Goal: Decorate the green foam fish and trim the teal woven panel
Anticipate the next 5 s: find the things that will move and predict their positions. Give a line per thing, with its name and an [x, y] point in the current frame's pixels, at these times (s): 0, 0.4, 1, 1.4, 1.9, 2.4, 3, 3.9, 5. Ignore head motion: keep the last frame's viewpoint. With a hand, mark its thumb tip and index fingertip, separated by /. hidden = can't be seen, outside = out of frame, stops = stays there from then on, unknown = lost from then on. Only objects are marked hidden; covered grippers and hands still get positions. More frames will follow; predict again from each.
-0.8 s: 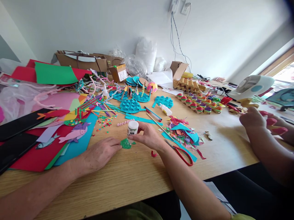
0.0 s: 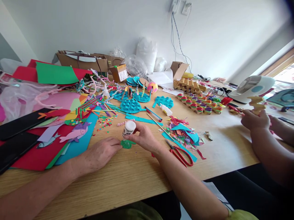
white glue bottle with printed label: [129, 129] [129, 130] [127, 135] [131, 130] [131, 129] [133, 127] [132, 127] [130, 128] [128, 131]
right hand: [124, 137]/[125, 132] [122, 138]/[124, 132] [122, 143]/[125, 138] [126, 140]/[127, 135] [126, 137]/[127, 133] [127, 135]/[126, 128] [127, 135]/[126, 129] [124, 136]/[124, 129] [122, 139]/[124, 134]

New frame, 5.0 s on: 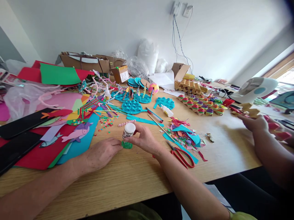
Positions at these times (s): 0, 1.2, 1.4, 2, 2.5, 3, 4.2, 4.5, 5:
white glue bottle with printed label: [129, 131] [130, 134] [132, 131] [133, 129] [134, 129] [134, 128] [129, 133] [129, 132] [128, 136]
right hand: [123, 139]/[125, 135] [126, 142]/[128, 138] [127, 141]/[129, 137] [128, 137]/[126, 130] [129, 137]/[128, 131] [128, 136]/[127, 129] [124, 141]/[126, 136] [124, 140]/[126, 135] [124, 145]/[125, 139]

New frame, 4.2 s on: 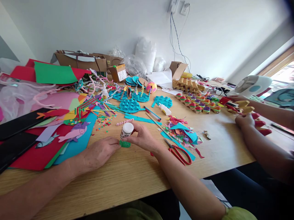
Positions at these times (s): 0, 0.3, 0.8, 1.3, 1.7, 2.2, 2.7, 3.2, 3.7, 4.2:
right hand: [122, 140]/[124, 135] [122, 139]/[124, 134] [122, 144]/[123, 138] [124, 143]/[125, 137] [126, 140]/[127, 134] [125, 137]/[125, 132] [121, 139]/[123, 134] [123, 134]/[125, 130] [121, 136]/[123, 132] [125, 134]/[125, 129]

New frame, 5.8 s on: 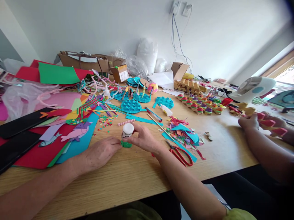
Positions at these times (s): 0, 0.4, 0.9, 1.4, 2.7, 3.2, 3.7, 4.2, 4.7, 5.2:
white glue bottle with printed label: [127, 132] [127, 132] [131, 130] [130, 129] [132, 128] [131, 131] [131, 132] [133, 129] [143, 119] [147, 114]
right hand: [123, 140]/[125, 135] [124, 139]/[126, 135] [126, 139]/[127, 135] [125, 137]/[126, 131] [128, 136]/[127, 131] [127, 139]/[129, 135] [128, 141]/[128, 136] [129, 137]/[127, 132] [138, 124]/[139, 120] [148, 113]/[151, 112]

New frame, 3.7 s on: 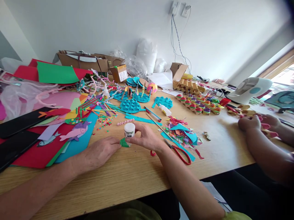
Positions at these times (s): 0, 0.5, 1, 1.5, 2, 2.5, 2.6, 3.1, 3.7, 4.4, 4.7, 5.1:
white glue bottle with printed label: [130, 131] [132, 129] [141, 119] [146, 113] [145, 121] [158, 107] [157, 107] [155, 108] [159, 109] stops
left hand: [117, 149]/[124, 151] [117, 148]/[122, 152] [116, 148]/[123, 150] [128, 135]/[131, 127] [147, 118]/[149, 120] [142, 128]/[143, 126] [133, 120]/[133, 117] [109, 104]/[108, 102] [117, 110]/[119, 106] [122, 119]/[129, 112] [115, 121]/[122, 111] [116, 124]/[122, 114]
right hand: [127, 140]/[127, 135] [128, 136]/[126, 131] [137, 123]/[138, 119] [147, 113]/[150, 112] [144, 128]/[146, 126] [159, 111]/[161, 111] [159, 111]/[161, 111] [154, 110]/[157, 110] [126, 114]/[126, 119] [128, 112]/[128, 117] [125, 114]/[123, 120] [123, 115]/[121, 122]

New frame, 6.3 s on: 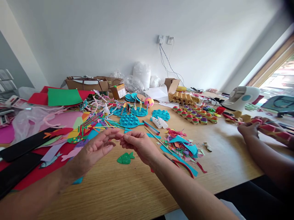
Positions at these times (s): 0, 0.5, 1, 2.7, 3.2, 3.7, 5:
left hand: [115, 143]/[120, 132] [113, 140]/[117, 127] [114, 144]/[120, 131] [104, 123]/[106, 120] [110, 133]/[112, 134] [109, 133]/[112, 135] [97, 139]/[103, 140]

